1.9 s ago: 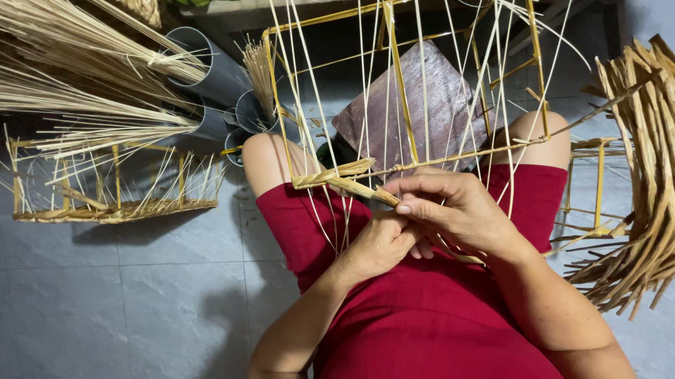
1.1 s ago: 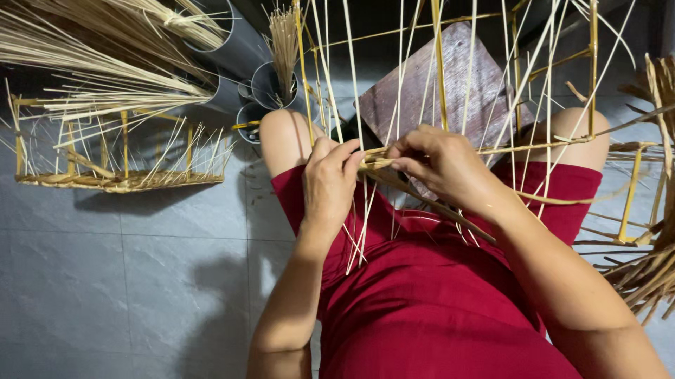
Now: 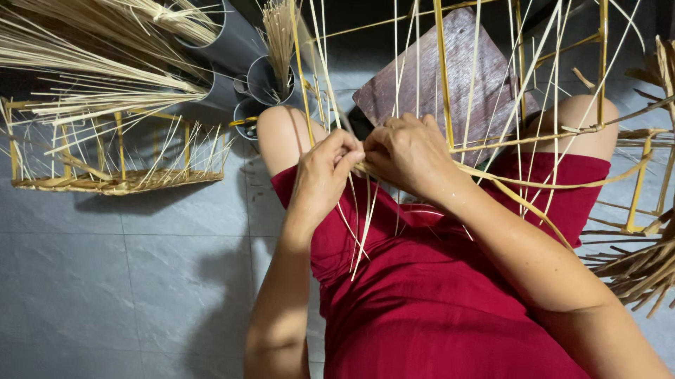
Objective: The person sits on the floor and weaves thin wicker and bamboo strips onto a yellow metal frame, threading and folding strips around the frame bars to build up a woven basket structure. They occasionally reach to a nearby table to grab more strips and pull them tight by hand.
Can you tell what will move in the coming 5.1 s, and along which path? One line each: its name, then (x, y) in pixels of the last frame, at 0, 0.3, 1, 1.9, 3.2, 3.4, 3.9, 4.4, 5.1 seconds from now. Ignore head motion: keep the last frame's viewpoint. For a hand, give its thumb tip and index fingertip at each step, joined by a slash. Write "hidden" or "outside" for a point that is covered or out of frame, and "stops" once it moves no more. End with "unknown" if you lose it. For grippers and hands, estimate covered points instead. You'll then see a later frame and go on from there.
bunch of flat tan weaving strips: (371, 168) (382, 168) (389, 149) (396, 159) (421, 162) (421, 160) (400, 155) (391, 157) (419, 133)
left hand: (359, 154)/(353, 148) (365, 149)/(356, 145) (370, 143)/(364, 140) (364, 142)/(366, 142) (372, 136)/(379, 138) (353, 133)/(348, 115) (382, 133)/(379, 123) (381, 137)/(382, 132) (389, 143)/(382, 140)
right hand: (368, 159)/(374, 150) (394, 184)/(405, 173) (400, 154)/(405, 145) (457, 97)/(442, 106) (501, 165)/(509, 153) (491, 164)/(503, 142) (395, 172)/(408, 152) (401, 165)/(402, 152) (439, 170)/(436, 154)

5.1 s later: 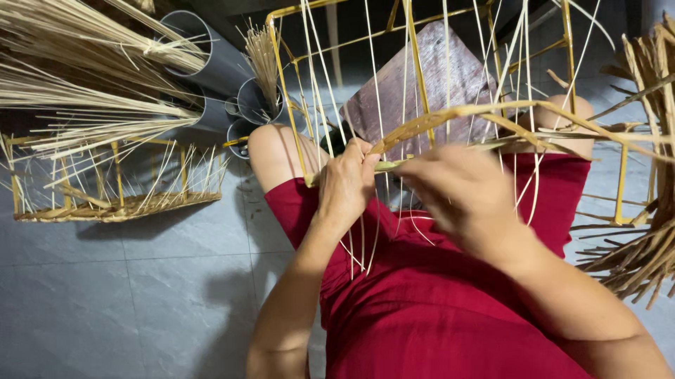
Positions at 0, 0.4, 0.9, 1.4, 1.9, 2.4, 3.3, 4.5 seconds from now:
yellow metal basket frame with white stakes: (422, 86) (418, 86) (420, 88) (419, 88) (420, 88) (418, 89) (404, 94) (407, 94)
bunch of flat tan weaving strips: (401, 142) (389, 134) (390, 147) (407, 158) (407, 168) (409, 166) (411, 144) (412, 166)
left hand: (376, 153)/(369, 151) (372, 159)/(369, 152) (373, 152)/(372, 150) (382, 160)/(391, 146) (370, 136)/(381, 148) (377, 150)/(372, 136) (373, 160)/(373, 154) (374, 137)/(383, 145)
right hand: (420, 177)/(415, 162) (384, 127)/(382, 124) (456, 129)/(449, 136) (419, 142)/(425, 123) (436, 179)/(430, 169) (437, 198)/(436, 177) (392, 139)/(392, 132) (446, 161)/(465, 155)

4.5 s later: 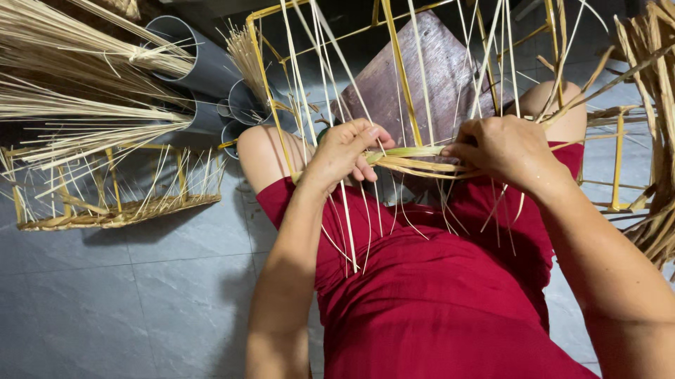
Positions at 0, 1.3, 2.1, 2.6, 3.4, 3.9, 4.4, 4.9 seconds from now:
yellow metal basket frame with white stakes: (405, 82) (399, 83) (400, 82) (394, 84) (388, 90) (384, 92) (384, 87) (380, 85)
bunch of flat tan weaving strips: (413, 158) (402, 133) (408, 129) (418, 151) (430, 153) (426, 154) (418, 162) (422, 146)
left hand: (372, 129)/(383, 136) (390, 139)/(380, 142) (385, 140)/(383, 135) (390, 148)/(395, 140) (377, 148)/(367, 133) (389, 146)/(389, 141) (384, 141)/(383, 134) (392, 145)/(383, 148)
right hand: (449, 151)/(469, 144) (443, 152)/(436, 140) (468, 102)/(458, 107) (423, 125)/(427, 108) (481, 132)/(483, 122) (586, 126)/(592, 107) (450, 201)/(452, 178) (580, 102)/(586, 80)

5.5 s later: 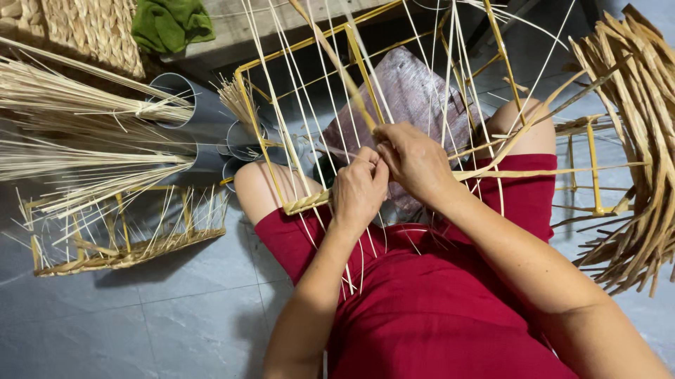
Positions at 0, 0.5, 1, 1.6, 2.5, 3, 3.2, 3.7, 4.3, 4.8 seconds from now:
bunch of flat tan weaving strips: (395, 147) (401, 156) (419, 167) (429, 178) (433, 181) (433, 181) (433, 181) (428, 186) (408, 153) (413, 149)
left hand: (384, 157)/(378, 164) (389, 156)/(390, 151) (383, 157)/(388, 154) (396, 198)/(387, 169) (269, 194)/(280, 183) (275, 186)/(268, 174) (291, 180)/(283, 164) (373, 189)/(394, 176) (384, 169)/(382, 162) (383, 169)/(387, 165)
right hand: (382, 148)/(380, 130) (396, 134)/(397, 111) (441, 137)/(436, 133) (475, 159)/(462, 151) (516, 148)/(511, 129) (587, 149)/(590, 127) (559, 177)/(548, 166) (494, 226)/(486, 205) (441, 189)/(432, 174) (434, 120)/(428, 120)

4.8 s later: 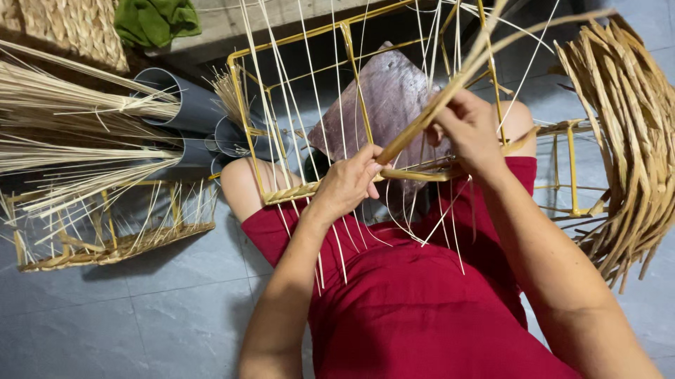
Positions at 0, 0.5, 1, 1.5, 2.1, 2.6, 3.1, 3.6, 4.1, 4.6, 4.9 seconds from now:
bunch of flat tan weaving strips: (409, 142) (406, 146) (416, 170) (412, 174) (414, 148) (413, 140) (413, 147) (422, 167) (434, 170) (421, 170) (418, 170)
left hand: (379, 163)/(383, 158) (385, 160)/(385, 158) (392, 167)/(401, 159) (383, 159)/(387, 157) (399, 161)/(397, 159) (391, 163)/(393, 157) (392, 160)/(392, 157) (400, 159)/(408, 153) (374, 146)/(379, 139) (398, 155)/(394, 145) (395, 153)/(396, 146)
right hand: (432, 113)/(425, 113) (432, 132)/(411, 140) (421, 168)/(430, 151) (431, 178)/(439, 165) (428, 164)/(427, 148) (412, 137)/(414, 133) (449, 141)/(440, 141) (431, 156)/(437, 135) (475, 167)/(492, 158) (435, 188)/(441, 171) (449, 182)/(444, 166)

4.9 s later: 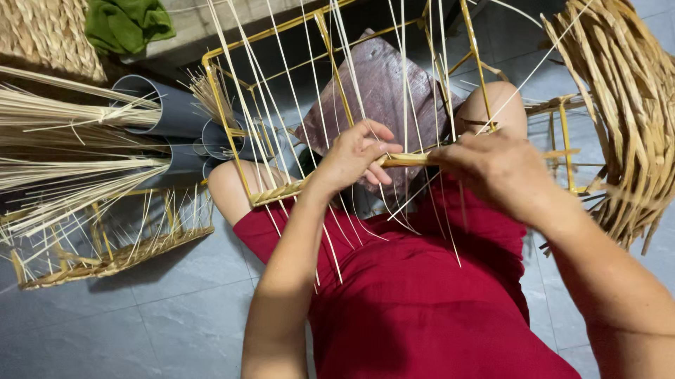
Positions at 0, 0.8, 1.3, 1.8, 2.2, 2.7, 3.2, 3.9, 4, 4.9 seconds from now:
bunch of flat tan weaving strips: (413, 159) (403, 133) (396, 136) (419, 156) (415, 159) (424, 159) (423, 158) (413, 128) (415, 133) (426, 149)
left hand: (388, 144)/(389, 136) (388, 147)/(388, 145) (388, 137)/(386, 137) (396, 151)/(404, 139) (395, 139)/(404, 145) (380, 142)/(369, 132) (392, 139)/(392, 131) (399, 149)/(395, 149) (398, 149)/(396, 148) (407, 148)/(414, 142)
right hand: (446, 170)/(440, 154) (403, 120)/(402, 117) (466, 101)/(455, 102) (418, 124)/(423, 94) (437, 161)/(442, 139) (451, 154)/(463, 144) (444, 175)/(445, 164) (402, 121)/(408, 116) (404, 114)/(407, 110) (437, 132)/(449, 115)

